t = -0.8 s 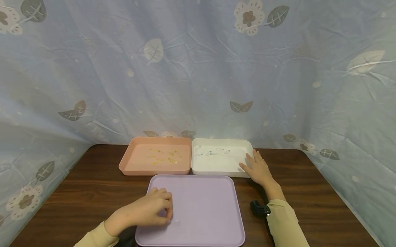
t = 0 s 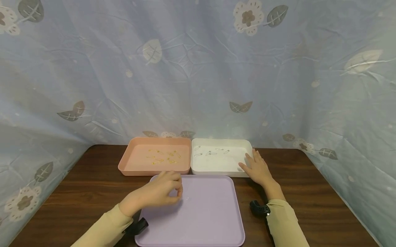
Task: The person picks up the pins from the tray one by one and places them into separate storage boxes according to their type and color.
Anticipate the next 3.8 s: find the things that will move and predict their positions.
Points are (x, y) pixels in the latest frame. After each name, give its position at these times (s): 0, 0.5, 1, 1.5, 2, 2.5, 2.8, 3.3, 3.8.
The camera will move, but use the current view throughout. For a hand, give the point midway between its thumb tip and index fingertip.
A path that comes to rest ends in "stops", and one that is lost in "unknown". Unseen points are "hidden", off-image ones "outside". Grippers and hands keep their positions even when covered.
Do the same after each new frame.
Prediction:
silver safety pin: (186, 200) (194, 182) (202, 167) (213, 158) (218, 154) (225, 155) (225, 156) (222, 159) (222, 159)
left hand: (177, 197) (187, 181) (197, 167) (207, 157) (213, 151) (220, 152) (220, 152) (219, 152) (216, 152)

